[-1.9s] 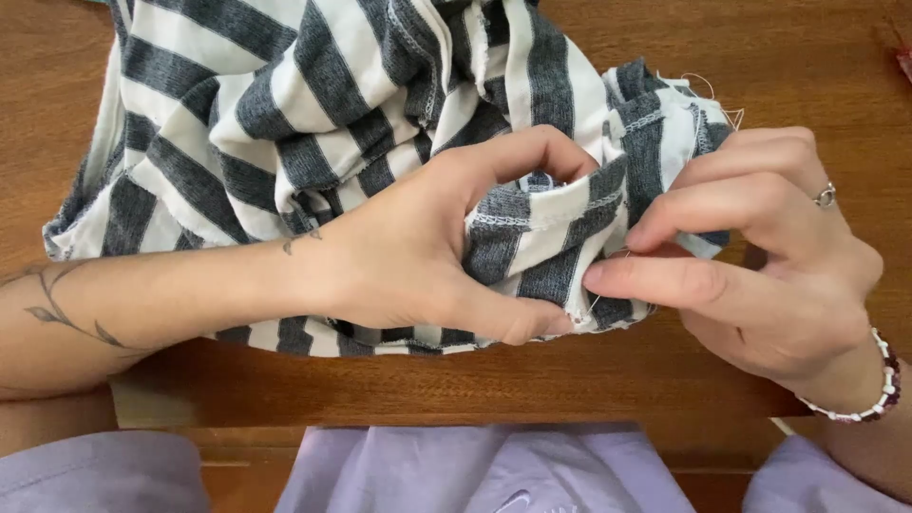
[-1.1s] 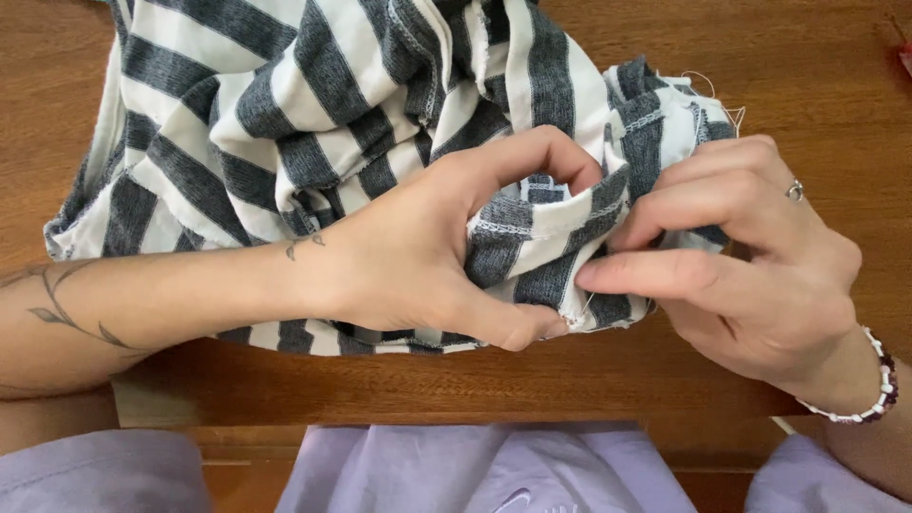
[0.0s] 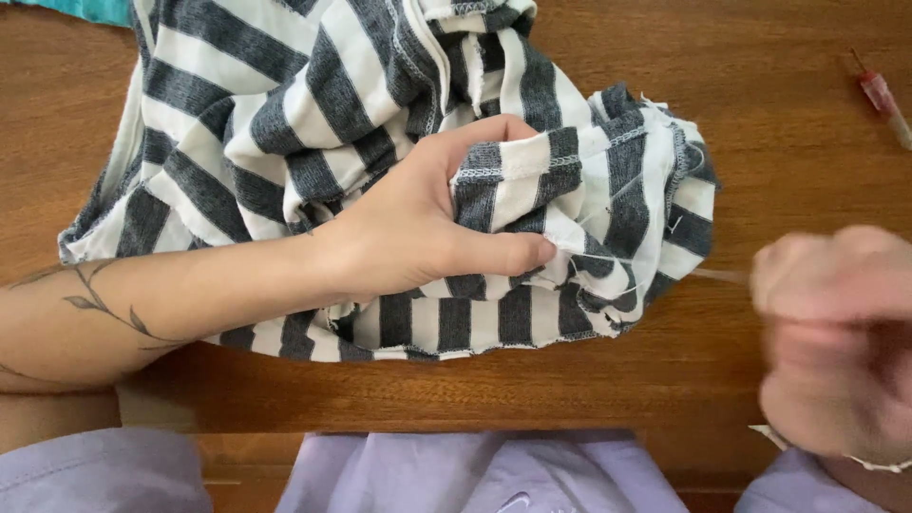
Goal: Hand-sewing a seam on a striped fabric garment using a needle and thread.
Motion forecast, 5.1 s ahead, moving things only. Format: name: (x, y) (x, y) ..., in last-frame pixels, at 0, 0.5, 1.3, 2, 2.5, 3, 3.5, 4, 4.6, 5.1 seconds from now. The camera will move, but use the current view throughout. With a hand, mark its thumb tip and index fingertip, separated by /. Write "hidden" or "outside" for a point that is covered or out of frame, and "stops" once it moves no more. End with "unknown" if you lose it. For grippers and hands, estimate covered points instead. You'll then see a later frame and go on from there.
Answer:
grey and white striped garment: (392, 160) (384, 158) (381, 164) (384, 166) (387, 168) (349, 170) (368, 185) (377, 168) (415, 194) (385, 166)
sewing needle with white thread: (720, 275) (627, 305) (568, 376) (572, 277) (572, 279) (548, 272) (538, 286) (563, 340) (604, 332) (594, 353)
left hand: (556, 251)/(546, 198) (554, 255)/(552, 202) (550, 252)/(552, 200) (556, 258)/(579, 201) (552, 269)/(543, 156) (569, 242)/(573, 236) (564, 216)/(562, 191) (560, 277)/(569, 240) (513, 248)/(412, 209) (549, 240)/(561, 216)
right hand: (773, 359)/(801, 310) (656, 326)/(645, 322) (600, 436)/(613, 384) (563, 283)/(587, 288) (584, 272)/(594, 283) (560, 295)/(569, 294) (568, 325)/(569, 343) (612, 374)/(609, 379) (665, 340)/(658, 355) (653, 399)/(637, 382)

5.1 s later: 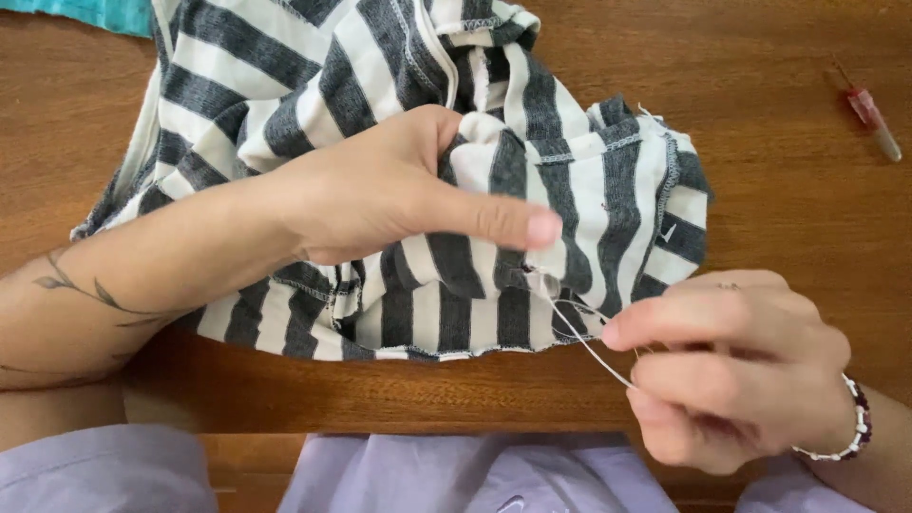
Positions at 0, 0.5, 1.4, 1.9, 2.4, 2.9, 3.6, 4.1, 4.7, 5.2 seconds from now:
grey and white striped garment: (399, 164) (382, 166) (376, 169) (383, 166) (393, 159) (384, 162) (375, 179) stops
sewing needle with white thread: (591, 349) (570, 357) (569, 342) (567, 314) (552, 282) (610, 313) (617, 303) (615, 320) (663, 345) (635, 328)
left hand: (550, 237)/(561, 217) (560, 253)/(558, 215) (555, 236)/(550, 214) (554, 212)/(546, 165) (544, 158)/(512, 140) (542, 178)/(524, 151) (619, 314)/(634, 302) (587, 208)/(562, 219) (605, 276)/(635, 230) (635, 377)/(621, 339)
right hand: (647, 392)/(632, 378) (609, 448)/(616, 426) (605, 398)/(609, 410) (588, 409)/(586, 394) (569, 331)/(532, 344) (671, 313)/(656, 316) (631, 304)/(619, 303) (655, 415)/(655, 420) (699, 356)/(686, 360) (650, 327)/(635, 323)

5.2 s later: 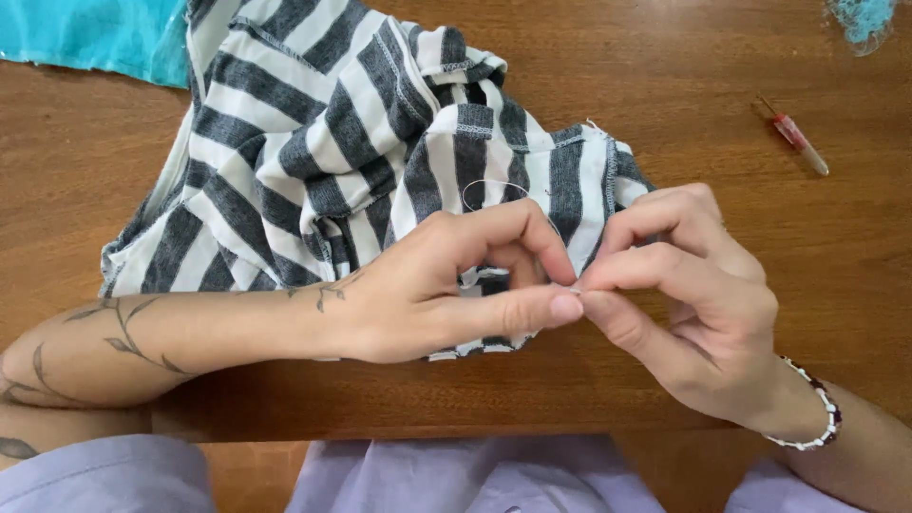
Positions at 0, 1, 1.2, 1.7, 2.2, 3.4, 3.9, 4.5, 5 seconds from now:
sewing needle with white thread: (576, 288) (574, 251) (581, 263) (680, 221) (676, 286) (512, 346) (575, 370) (555, 292) (578, 284)
left hand: (566, 311)/(564, 296) (503, 134)/(493, 149) (506, 140)/(494, 156) (527, 193)/(512, 204) (529, 350)/(533, 357) (528, 490)/(486, 487) (566, 279)/(560, 222) (501, 187)/(457, 210) (505, 224)/(503, 210)
right hand: (591, 291)/(583, 292) (623, 319)/(629, 329) (640, 337)/(642, 347) (896, 272)/(855, 270) outside/(907, 145) (503, 338)/(480, 337) (585, 273)/(577, 294) (552, 291)/(556, 282) (578, 241)/(595, 244)

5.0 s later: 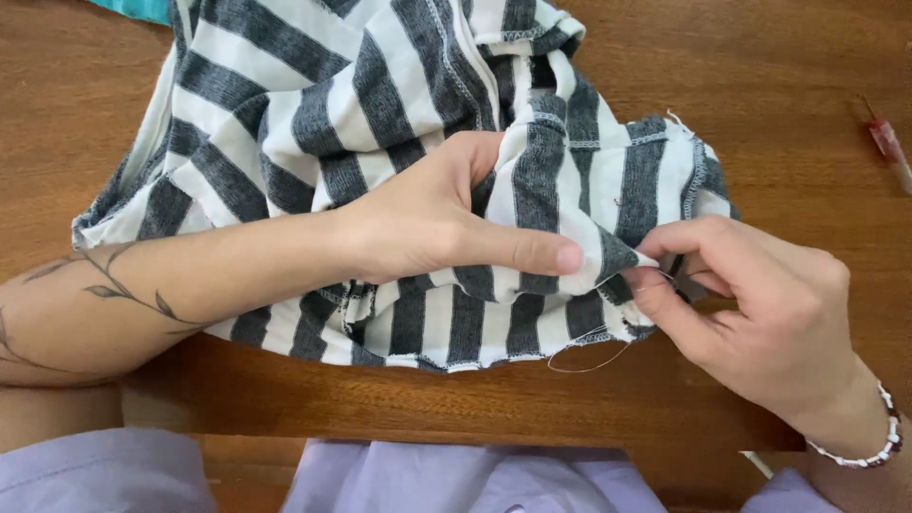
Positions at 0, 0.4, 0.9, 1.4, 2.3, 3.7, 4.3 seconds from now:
grey and white striped garment: (402, 171) (401, 161) (410, 159) (420, 164) (435, 170) (429, 186) (429, 188)
sewing needle with white thread: (627, 306) (624, 306) (640, 298) (647, 311) (653, 305) (632, 297) (622, 299)
left hand: (574, 260)/(569, 236) (574, 233)/(569, 212) (568, 210)/(573, 206) (596, 268)/(586, 278) (607, 325)/(611, 318) (599, 319)/(597, 315) (592, 318)/(611, 306)
right hand: (631, 257)/(653, 264) (607, 270)/(632, 278) (733, 245)/(708, 245) (721, 276)/(666, 294) (631, 331)/(662, 307) (606, 301)/(626, 306) (603, 295)/(598, 313)

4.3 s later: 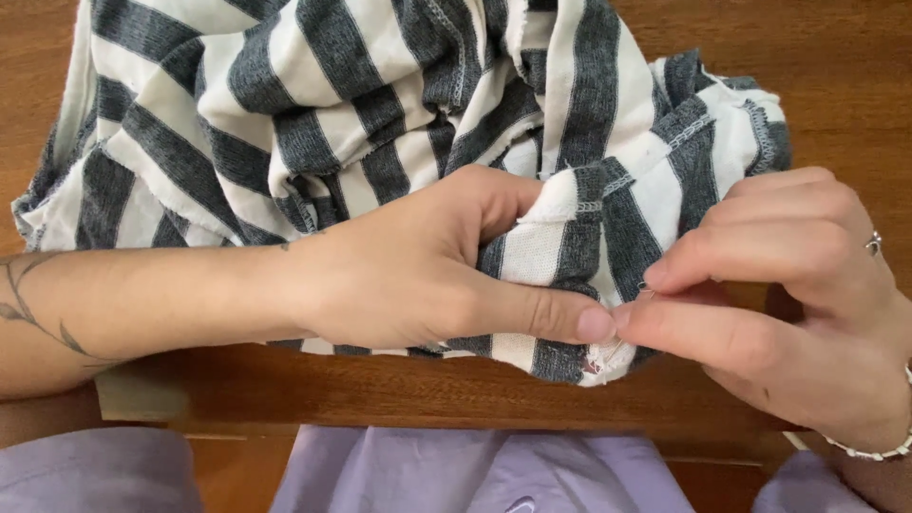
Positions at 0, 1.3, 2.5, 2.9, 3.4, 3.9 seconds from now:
grey and white striped garment: (392, 164) (394, 171) (392, 165) (387, 152) (339, 147) (331, 195)
sewing needle with white thread: (641, 292) (621, 298) (591, 345) (595, 327) (747, 390) (860, 207)
left hand: (602, 331)/(627, 307) (597, 333)/(614, 308) (591, 299)/(599, 279) (605, 242)/(626, 227) (623, 238)/(614, 216) (515, 266)/(539, 214)
right hand: (617, 286)/(610, 310) (641, 277)/(604, 316) (650, 314)/(644, 316) (620, 301)/(591, 302) outside outside

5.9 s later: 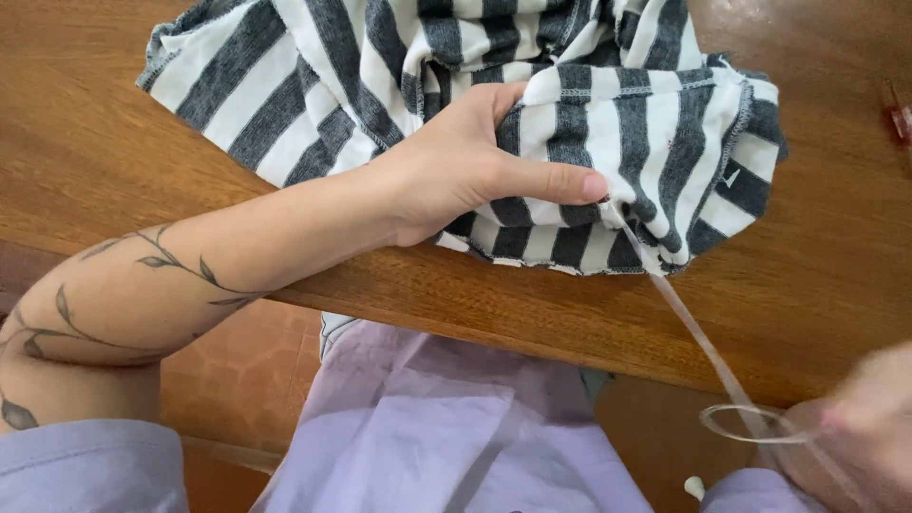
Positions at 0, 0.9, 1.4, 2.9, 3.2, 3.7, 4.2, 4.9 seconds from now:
grey and white striped garment: (463, 100) (478, 103) (475, 107) (508, 91) (511, 72) (530, 106) (525, 127) (510, 83)
sewing needle with white thread: hidden (587, 262) (579, 259) (600, 298) (623, 323) (709, 293) (791, 264) (599, 299)
left hand: (601, 192)/(608, 143) (620, 179)/(614, 155) (612, 200)/(607, 158) (627, 237)/(638, 172) (630, 279)/(621, 274) (625, 302)/(595, 312) (617, 286)/(587, 299) (622, 242)/(642, 222)

